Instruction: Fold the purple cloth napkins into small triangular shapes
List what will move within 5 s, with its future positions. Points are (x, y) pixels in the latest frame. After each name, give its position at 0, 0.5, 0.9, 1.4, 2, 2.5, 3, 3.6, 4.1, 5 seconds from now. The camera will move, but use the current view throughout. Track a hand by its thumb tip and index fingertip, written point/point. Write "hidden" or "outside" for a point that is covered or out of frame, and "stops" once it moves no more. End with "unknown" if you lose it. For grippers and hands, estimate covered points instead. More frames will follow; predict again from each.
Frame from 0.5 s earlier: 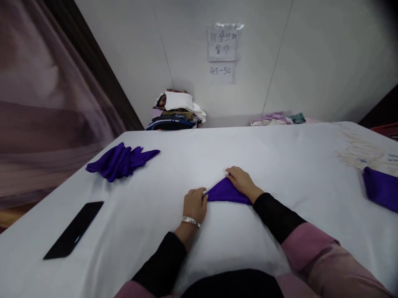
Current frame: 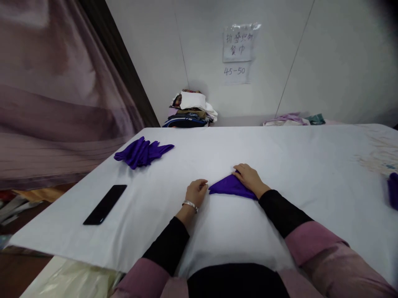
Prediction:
purple cloth napkin: (233, 186) (238, 186) (238, 185) (240, 186) (240, 184) stops
left hand: (204, 185)/(207, 182) (237, 175)/(234, 165) (237, 183)/(231, 170) (235, 184)/(238, 175) (238, 184)/(237, 174) unknown
right hand: (233, 173)/(232, 169) (234, 173)/(233, 169) (236, 169)/(233, 167) (238, 168)/(237, 162) (257, 199)/(255, 188) (260, 195)/(254, 186) (266, 198)/(262, 196) (267, 198)/(265, 199) (275, 200)/(268, 193) (260, 214)/(259, 194)

